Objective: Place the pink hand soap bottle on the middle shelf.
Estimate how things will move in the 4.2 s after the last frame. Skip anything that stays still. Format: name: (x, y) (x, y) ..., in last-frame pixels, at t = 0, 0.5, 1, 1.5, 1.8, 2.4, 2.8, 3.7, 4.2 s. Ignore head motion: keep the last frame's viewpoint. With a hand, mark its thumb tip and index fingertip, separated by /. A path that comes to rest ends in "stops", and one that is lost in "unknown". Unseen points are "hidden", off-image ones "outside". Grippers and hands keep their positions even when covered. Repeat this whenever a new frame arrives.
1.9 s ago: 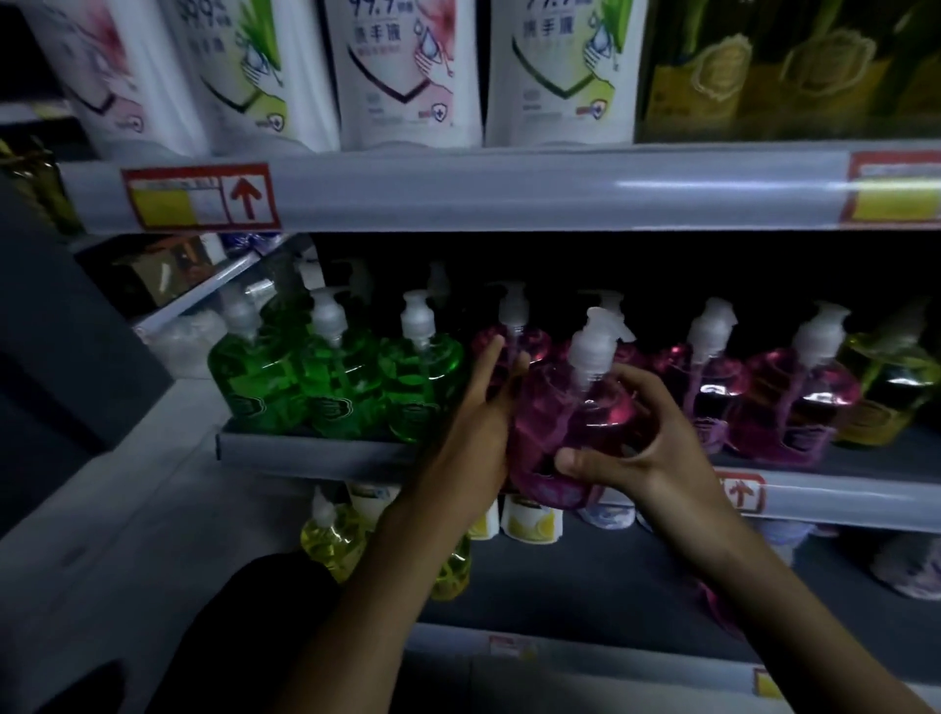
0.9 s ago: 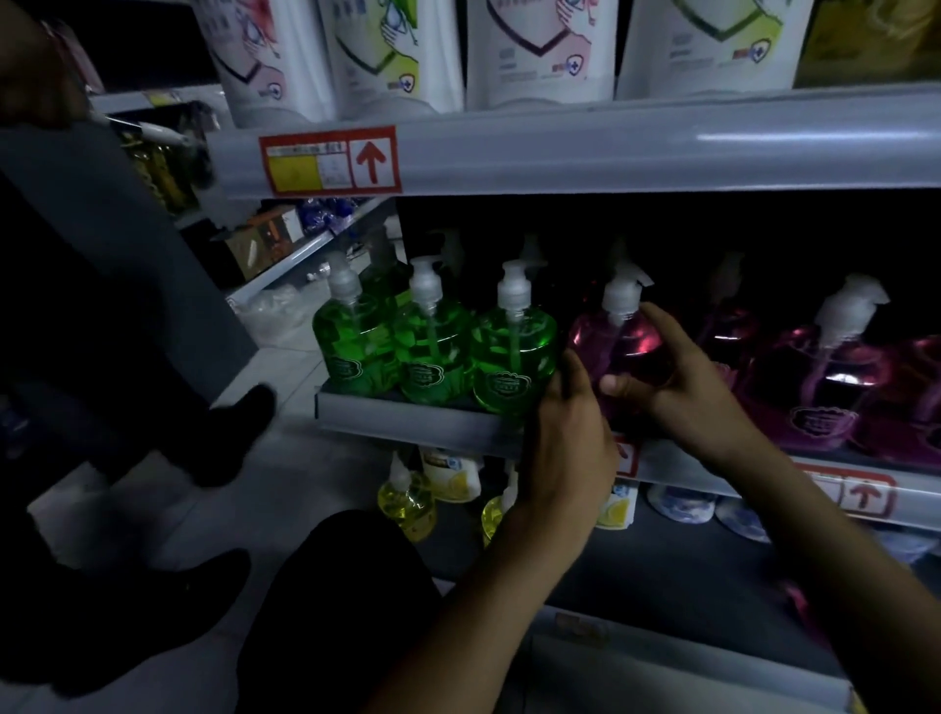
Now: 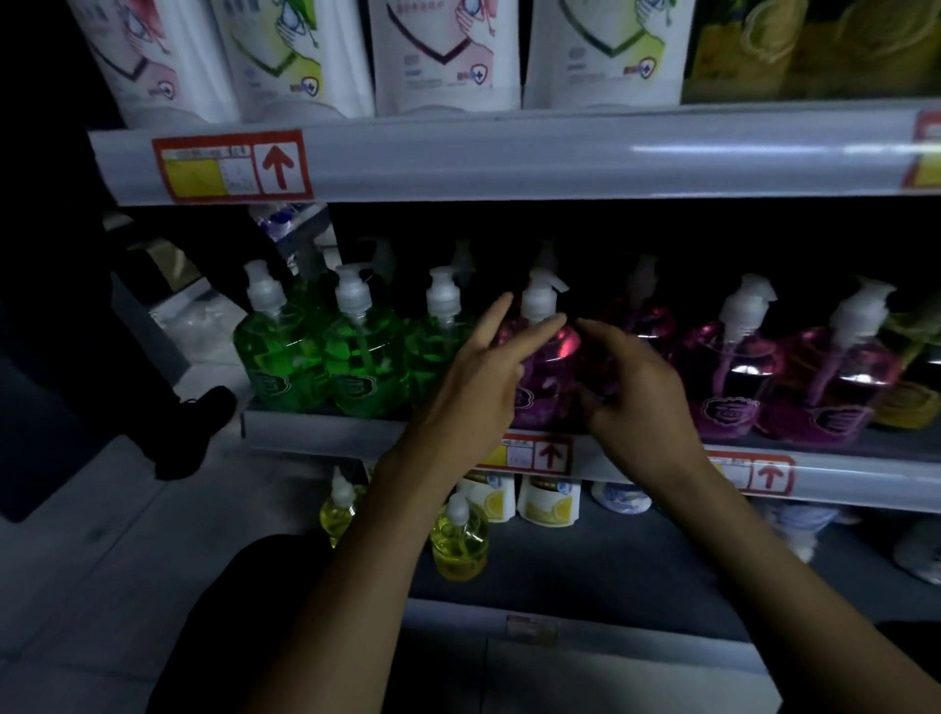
pink hand soap bottle: (731, 380) (731, 380) (715, 378) (688, 332) (697, 340) stops
pink hand soap bottle: (831, 386) (831, 386) (831, 386) (831, 386) (816, 383) (661, 375) (621, 371) (614, 376) (614, 376)
pink hand soap bottle: (750, 580) (750, 580) (750, 580) (750, 580) (750, 580) (750, 580) (750, 580) (783, 567) (733, 595)
left hand: (505, 368)/(559, 310) (529, 389)/(557, 303) (619, 356)/(660, 289) (628, 359)/(655, 301) (669, 369)/(706, 306) (604, 415)/(618, 403) (555, 497)/(560, 515) (579, 557)/(584, 544) (696, 618)/(702, 571)
right hand: (585, 388)/(580, 309) (639, 378)/(624, 299) (714, 414)/(717, 330) (707, 368)/(701, 312) (875, 369)/(904, 299) (706, 423)/(720, 331) (609, 405)/(648, 331) (683, 540)/(686, 493) (762, 570)/(751, 544)

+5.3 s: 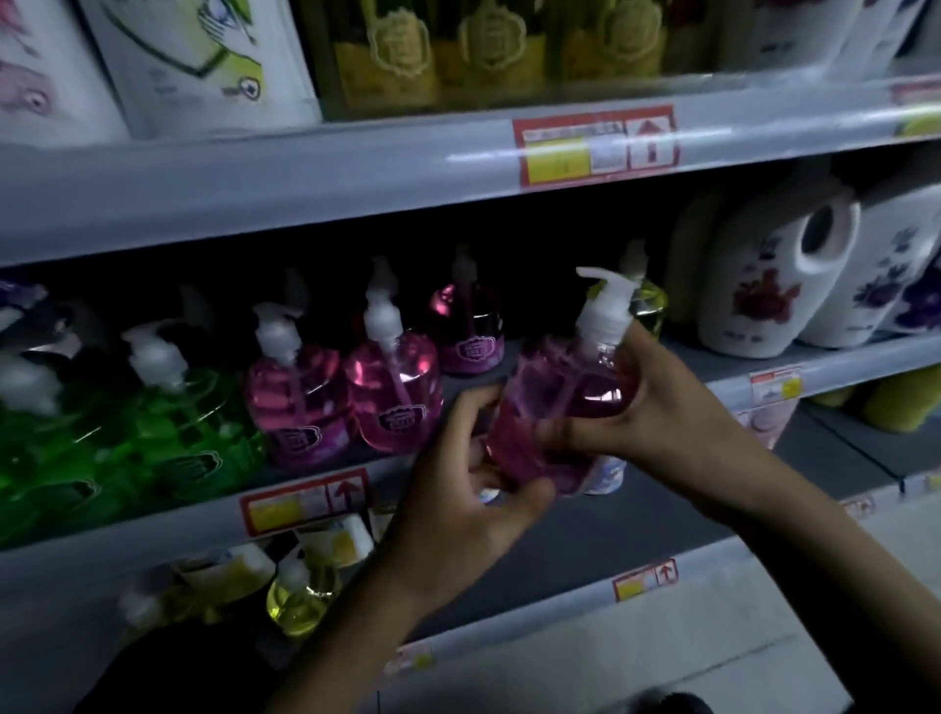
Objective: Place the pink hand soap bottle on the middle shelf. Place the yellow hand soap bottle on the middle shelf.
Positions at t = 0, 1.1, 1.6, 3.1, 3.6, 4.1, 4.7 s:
pink hand soap bottle: (566, 409) (482, 356) (483, 364) stops
yellow hand soap bottle: (641, 305) (626, 329) (624, 338) (425, 70) (388, 67) hidden hidden
left hand: (559, 485)/(534, 401) (483, 395)/(510, 357) (594, 356)/(581, 305) (366, 24)/outside (344, 30)/outside (390, 646)/(379, 652) (276, 631)/(306, 592)
right hand: (537, 440)/(549, 335) (603, 334)/(606, 278) (610, 352)/(635, 295) (386, 27)/outside (380, 23)/outside (422, 607)/(416, 581) (311, 611)/(321, 579)

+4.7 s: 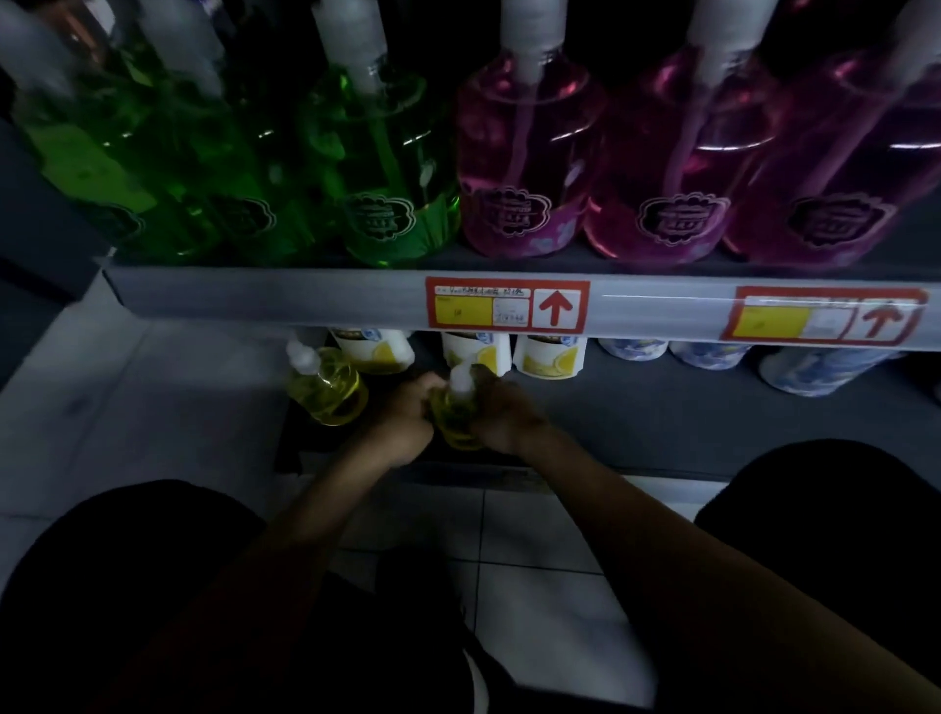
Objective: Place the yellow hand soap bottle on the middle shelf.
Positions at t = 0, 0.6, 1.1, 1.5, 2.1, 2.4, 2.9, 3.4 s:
yellow hand soap bottle: (460, 412) (533, 450) (901, 463) outside hidden hidden hidden hidden
left hand: (424, 421)/(454, 395) (509, 522)/(541, 469) (908, 540)/outside unknown
right hand: (456, 414)/(465, 386) (530, 437)/(528, 404) outside/(911, 339) outside unknown

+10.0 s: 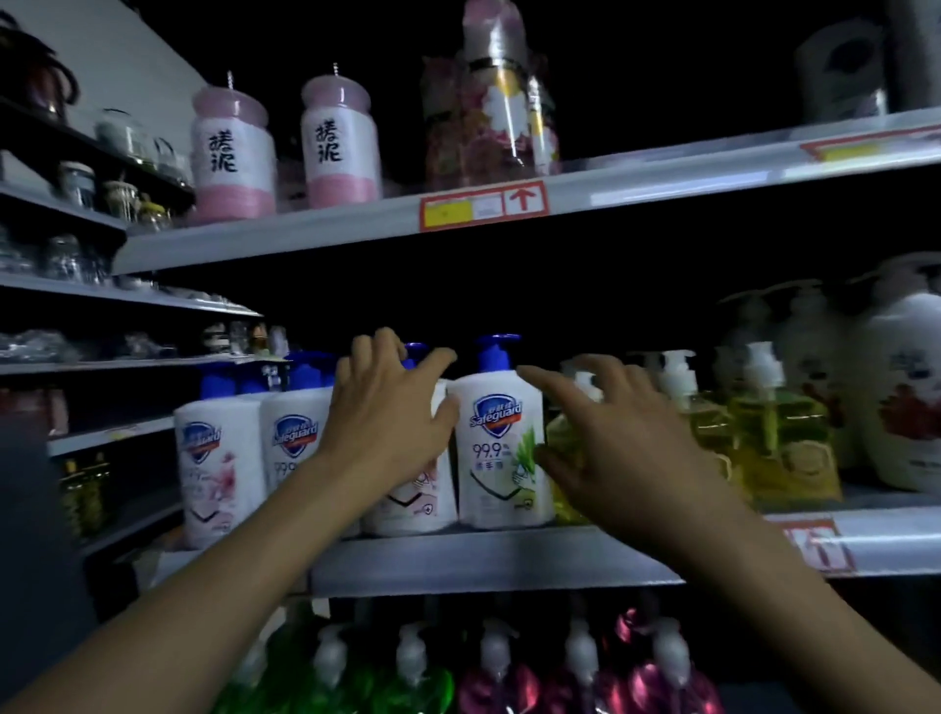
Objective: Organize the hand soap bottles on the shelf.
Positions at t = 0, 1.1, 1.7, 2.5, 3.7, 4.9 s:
pink hand soap bottle: (497, 689) (497, 689) (497, 689) (497, 689) (497, 689) outside
pink hand soap bottle: (584, 692) (584, 692) (584, 692) (584, 692) (584, 692) outside
left hand: (448, 387)/(441, 341) (316, 388)/(323, 352) (278, 395)/(293, 353) (68, 544)/(55, 504) outside/(347, 676) outside/(527, 673)
right hand: (532, 442)/(529, 354) (368, 443)/(353, 349) (348, 429)/(346, 344) (262, 567)/(269, 516) outside/(387, 675) outside/(553, 672)

